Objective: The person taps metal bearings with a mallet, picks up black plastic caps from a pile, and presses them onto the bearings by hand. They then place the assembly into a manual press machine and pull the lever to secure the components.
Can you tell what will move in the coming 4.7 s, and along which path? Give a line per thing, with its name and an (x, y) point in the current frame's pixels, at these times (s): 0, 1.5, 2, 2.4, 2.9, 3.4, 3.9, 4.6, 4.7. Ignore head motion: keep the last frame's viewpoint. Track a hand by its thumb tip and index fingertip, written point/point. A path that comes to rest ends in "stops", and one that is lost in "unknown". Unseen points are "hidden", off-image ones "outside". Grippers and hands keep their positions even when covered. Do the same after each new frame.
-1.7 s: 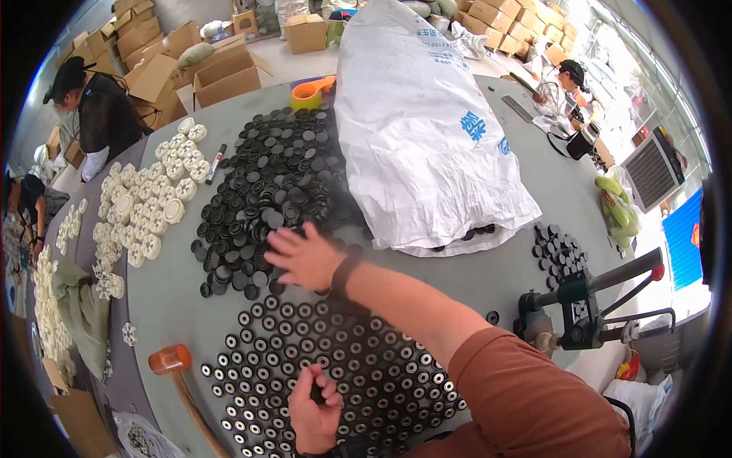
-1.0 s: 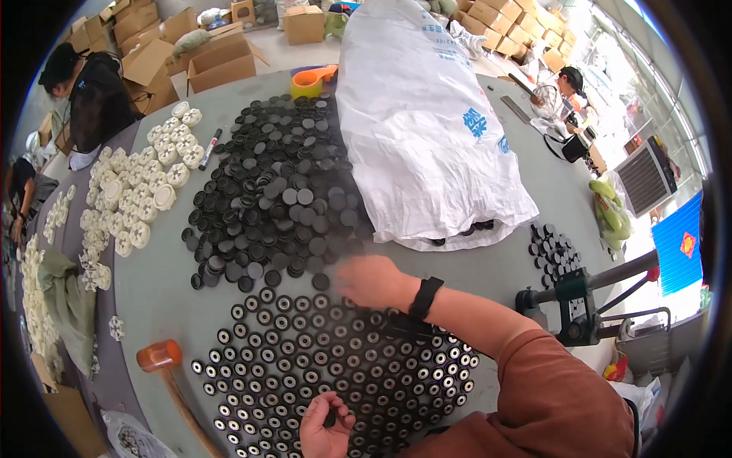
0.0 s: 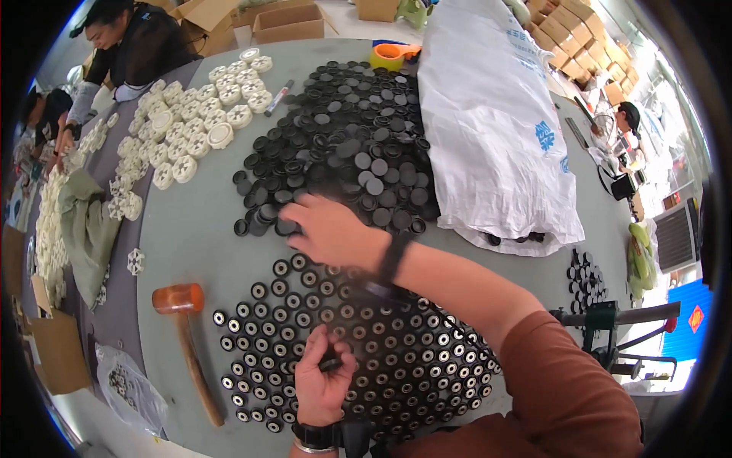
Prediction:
small stack of black plastic caps: (329, 362) (350, 390) (347, 367) (341, 349) (348, 371) (350, 377) (359, 379) (355, 387) (352, 388)
left hand: (314, 336)/(321, 329) (340, 367)/(349, 366) (329, 344)/(346, 339) (325, 333)/(332, 326) (336, 354)/(342, 348) (338, 359)/(345, 355) (348, 360)/(353, 357) (344, 369)/(351, 366) (342, 370)/(350, 367)
right hand: (295, 250)/(289, 229) (406, 200)/(395, 190) (373, 229)/(372, 224) (357, 208)/(349, 194) (385, 173)/(385, 158) (382, 196)/(381, 191) (373, 199)/(367, 190) (326, 188)/(337, 160) (335, 184)/(348, 157)

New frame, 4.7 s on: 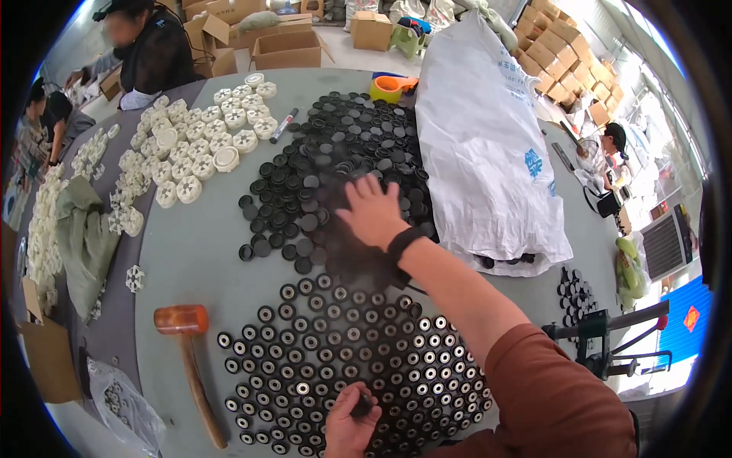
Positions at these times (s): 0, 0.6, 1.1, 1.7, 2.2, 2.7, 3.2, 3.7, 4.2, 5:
small stack of black plastic caps: (360, 406) (370, 418) (373, 416) (366, 433) (361, 426) (366, 421) (348, 395) (359, 417) (355, 428) (381, 441)
left hand: (350, 389)/(358, 386) (361, 399)/(370, 397) (362, 399)/(368, 395) (359, 416)/(365, 413) (353, 411)/(360, 408) (362, 404)/(366, 404) (321, 382)/(344, 377) (348, 397)/(361, 402) (337, 406)/(354, 412) (368, 419)/(382, 425)
right hand: (343, 211)/(354, 185) (281, 231)/(289, 197) (400, 224)/(406, 205) (333, 202)/(334, 198) (374, 289)/(376, 279) (333, 196)/(336, 190) (339, 341)/(327, 313) (350, 170)/(352, 168) (401, 226)/(404, 223) (412, 347)/(411, 328)

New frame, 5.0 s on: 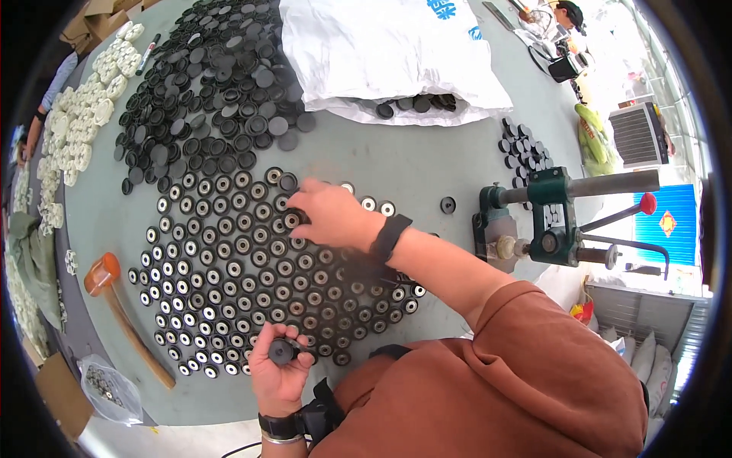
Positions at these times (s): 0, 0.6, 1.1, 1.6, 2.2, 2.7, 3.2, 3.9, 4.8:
orange mallet with wooden handle: (121, 315) (121, 315) (121, 315) (121, 315) (121, 315) (121, 315) (121, 315) (122, 320) (485, 331)
small stack of black plastic caps: (282, 350) (304, 294) (353, 365) (372, 374) (369, 352) (393, 351) (391, 374) (168, 382) (285, 403)
black wheel with metal bearing: (293, 219) (341, 260) (417, 351) (439, 365) (422, 336) (443, 338) (444, 291) (440, 307) hidden
left hand: (263, 325)/(278, 330) (325, 277)/(317, 263) (373, 344)/(374, 333) (390, 359)/(393, 350) (379, 311)/(389, 324) (408, 323)/(405, 327) (408, 354)/(403, 357) (160, 362)/(163, 370) (285, 380)/(288, 381)
right hand: (299, 229)/(295, 207) (335, 270)/(327, 240) (391, 337)/(374, 322) (409, 355)/(405, 346) (409, 306)/(397, 321) (421, 324)/(413, 329) (437, 285)/(434, 282) (354, 335)/(360, 328) (474, 339)/(491, 306)

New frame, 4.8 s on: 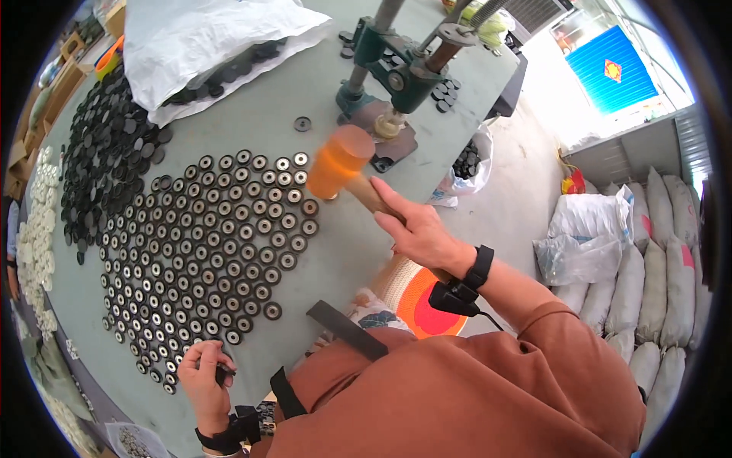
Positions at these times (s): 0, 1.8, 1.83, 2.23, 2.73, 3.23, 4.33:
orange mallet with wooden handle: (372, 200) (321, 126) stops
small stack of black plastic caps: (223, 371) (222, 358) (225, 357) (228, 356) (231, 345) stops
round black plastic cap: (302, 124) (302, 124) (302, 124) (302, 124) (284, 140) (299, 159) (298, 154)
left hand: (210, 344)/(219, 347) (200, 340)/(211, 329) (201, 339)/(213, 328) (207, 336)/(215, 326) (210, 324)/(220, 317) (217, 315)/(227, 310) (215, 321)/(225, 316)
right hand: (377, 220)/(372, 175) (311, 175)/(301, 161) (307, 165)/(298, 152) (305, 137)/(302, 134) (289, 146)/(291, 135) (312, 174)/(302, 163) (306, 165)/(305, 158)

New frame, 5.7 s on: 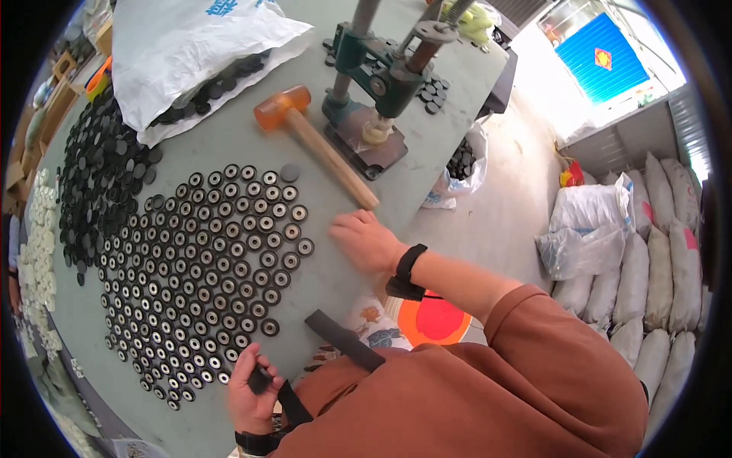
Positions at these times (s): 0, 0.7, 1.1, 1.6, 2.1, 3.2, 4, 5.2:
orange mallet with wooden handle: (312, 140) (312, 140) (312, 145) (301, 154) (155, 171) (140, 166) stops
green manual press with red-knob lever: (375, 76) (375, 76) (375, 76) (375, 76) (375, 76) (375, 76) (355, 83) (381, 56)
small stack of black plastic caps: (260, 379) hidden hidden hidden (334, 315) (278, 351) (339, 182) (359, 178)
left hand: (247, 354)/(255, 348) (321, 317)/(316, 309) (343, 296)/(342, 298) (379, 288)/(379, 293) (352, 298)/(350, 291) (274, 337)/(271, 332) (342, 166)/(339, 160) (357, 152)/(348, 149)
right hand: (345, 244)/(334, 231) (346, 250)/(335, 235) (348, 206)/(352, 177) (353, 202)/(360, 186) (203, 185)/(208, 177) (394, 204)/(400, 192) (375, 174)/(377, 117) (399, 105)/(396, 90)

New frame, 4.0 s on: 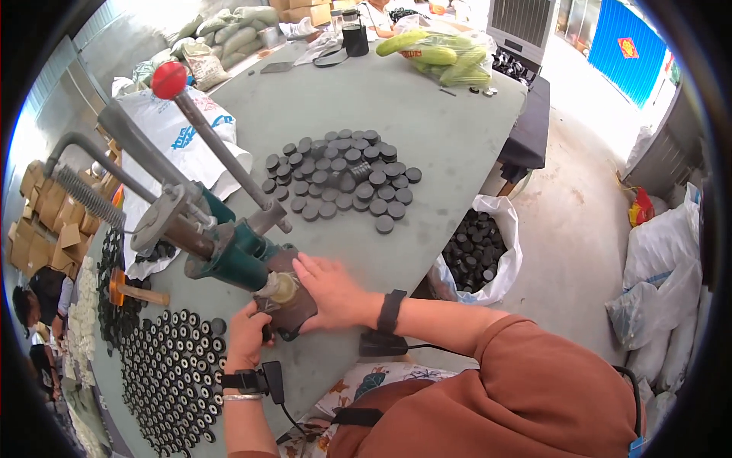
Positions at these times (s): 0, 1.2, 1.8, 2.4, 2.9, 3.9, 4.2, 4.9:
green manual press with red-knob lever: (223, 246) (262, 192) (252, 198) (290, 172) (270, 177) stops
small stack of black plastic caps: (267, 332) (270, 336) (243, 350) (278, 344) (276, 367) (269, 367) (262, 369) (258, 366)
large white woven sack with blue print: (172, 155) (172, 155) (172, 155) (172, 155) (172, 155) (172, 155) (158, 175) (178, 174)
left hand: (268, 316)/(271, 307) (265, 309)/(269, 300) (229, 330)/(242, 319) (273, 340)/(280, 320) (277, 365)/(282, 351) (273, 366)/(275, 352) (264, 363)/(273, 357) (261, 363)/(267, 351)
right hand: (308, 323)/(299, 258) (323, 237)/(328, 212) (311, 239)/(319, 218) (341, 220)/(339, 208) (321, 271)/(318, 254) (193, 237)/(193, 230) (162, 171)/(163, 159) (183, 223)/(193, 211)

